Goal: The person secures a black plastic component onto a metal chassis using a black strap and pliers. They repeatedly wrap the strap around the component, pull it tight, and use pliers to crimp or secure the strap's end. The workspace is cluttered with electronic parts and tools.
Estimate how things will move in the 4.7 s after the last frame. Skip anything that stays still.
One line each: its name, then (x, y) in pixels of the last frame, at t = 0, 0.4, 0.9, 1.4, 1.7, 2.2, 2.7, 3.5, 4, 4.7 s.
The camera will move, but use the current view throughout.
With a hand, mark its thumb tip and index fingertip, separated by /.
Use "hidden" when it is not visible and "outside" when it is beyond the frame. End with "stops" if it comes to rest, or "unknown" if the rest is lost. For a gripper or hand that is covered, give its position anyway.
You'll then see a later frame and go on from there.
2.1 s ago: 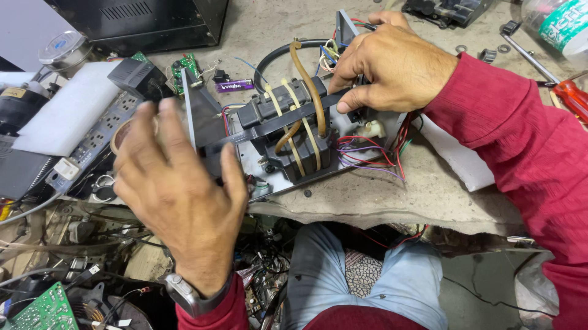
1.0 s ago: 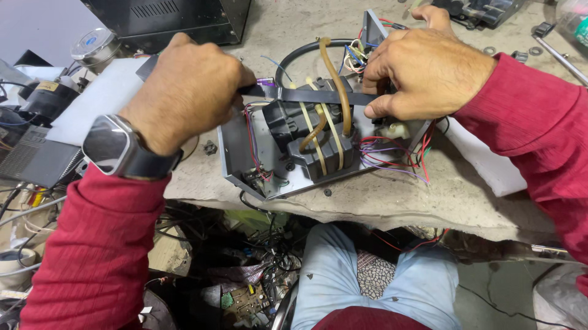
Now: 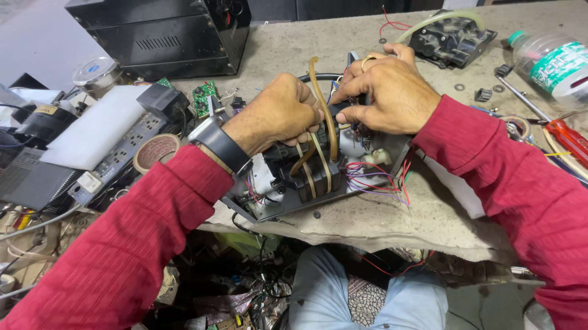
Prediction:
black metal strap: (333, 111) (329, 100) (252, 22) (348, 291) outside (378, 304) (371, 303) (369, 307) (371, 315) (369, 317)
red-handled needle-nose pliers: hidden hidden hidden (550, 212) (550, 212) (576, 296) outside outside outside outside
left hand: (321, 115)/(319, 124) (317, 102)/(310, 112) (252, 38)/(254, 46) (344, 274)/(338, 272) outside/(356, 328) (368, 311)/(364, 316) (361, 309)/(355, 314) (359, 311)/(354, 316) (362, 320)/(358, 326) (359, 319)/(353, 323)
right hand: (342, 124)/(338, 107) (335, 115)/(330, 90) (426, 89)/(438, 59) outside (571, 217)/outside unknown

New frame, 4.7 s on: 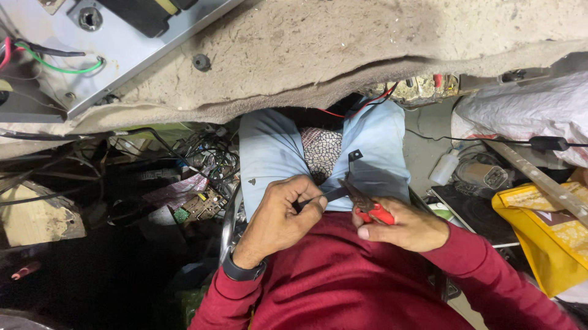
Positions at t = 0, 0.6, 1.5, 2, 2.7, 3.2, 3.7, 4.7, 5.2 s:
black metal strap: (333, 194) (336, 187) (340, 179) (326, 164) (326, 167) (327, 173) (319, 174) (336, 177) (343, 181)
red-handled needle-nose pliers: (369, 208) (360, 204) (353, 195) (335, 179) (342, 182) (348, 180) (351, 180) (347, 195) (344, 201)
left hand: (321, 201)/(316, 206) (319, 197)/(323, 192) (339, 190)/(327, 190) (336, 176)/(318, 182) (314, 179)/(321, 180) (319, 182)/(322, 183) (302, 186)/(311, 182) (313, 195)/(326, 178) (323, 197)/(328, 182)
right hand: (360, 238)/(362, 229) (340, 218)/(357, 214) (334, 200)/(339, 197) (324, 177)/(330, 177) (334, 182)/(342, 178) (334, 196)/(347, 190) (342, 192)/(339, 178) (334, 194)/(350, 187) (337, 204)/(342, 188)

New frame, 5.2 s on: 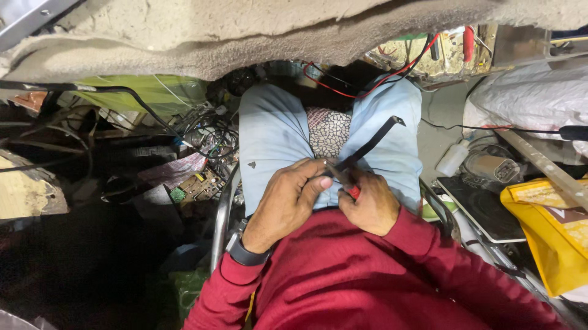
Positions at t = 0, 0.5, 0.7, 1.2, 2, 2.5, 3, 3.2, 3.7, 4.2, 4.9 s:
black metal strap: (351, 160) (354, 163) (352, 164) (350, 139) (295, 144) (334, 149) (332, 152) (309, 161) (260, 202) hidden hidden
red-handled needle-nose pliers: (349, 186) (354, 196) (351, 202) (355, 192) (351, 191) (341, 194) (339, 195) (352, 201) outside outside outside
left hand: (329, 176)/(334, 162) (335, 186)/(333, 173) (334, 195)/(331, 182) (342, 168)/(342, 160) (265, 151)/(275, 160) (301, 172)/(300, 180) (300, 172)/(297, 185) (288, 162)/(290, 176) (240, 246)/(231, 188) unknown
right hand: (341, 190)/(347, 173) (348, 213)/(351, 206) (342, 232)/(351, 223) (339, 222)/(349, 212) (343, 217)/(321, 199) (329, 217)/(327, 214) (328, 218)/(328, 212) (353, 223)/(326, 205) outside unknown

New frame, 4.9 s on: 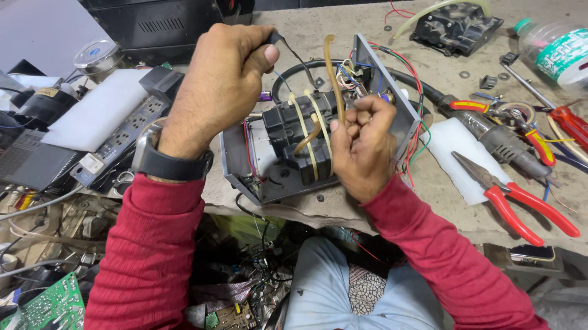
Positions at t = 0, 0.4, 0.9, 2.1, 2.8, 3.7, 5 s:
black metal strap: (285, 43) (314, 47) hidden (315, 109) (308, 123) (309, 119) (285, 114)
long tan rubber tube: (334, 87) (338, 77) (321, 106) stops
left hand: (277, 48)/(280, 37) (312, 58)/(313, 49) (325, 98)/(328, 89) (290, 126)/(298, 111) (257, 142)/(266, 100) (267, 149)/(281, 119) (240, 128)/(227, 138)
right hand: (336, 121)/(359, 101) (338, 126)/(359, 116) (367, 116)/(368, 105) (342, 127)/(346, 88) (345, 129)/(351, 92) (339, 130)/(352, 86) (347, 92)/(342, 88)

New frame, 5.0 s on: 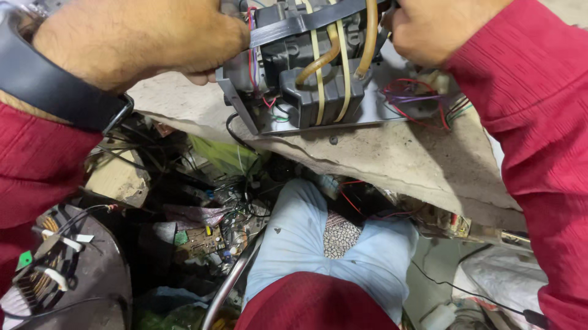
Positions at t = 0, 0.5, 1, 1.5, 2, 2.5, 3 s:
black metal strap: (308, 22) (301, 23) (295, 17) (294, 18) (303, 17) (300, 22) (269, 29)
left hand: (243, 28)/(223, 39) (216, 39)/(231, 10) (214, 25)/(213, 33) (206, 41)/(194, 50) (215, 37)/(206, 24) (220, 32)/(208, 20) (228, 20)/(217, 48)
right hand: (396, 8)/(390, 2) (390, 21)/(393, 6) (374, 23)/(387, 7) (373, 28)/(382, 9) (374, 29)/(383, 8) (374, 32)/(388, 11) (377, 25)/(378, 26)

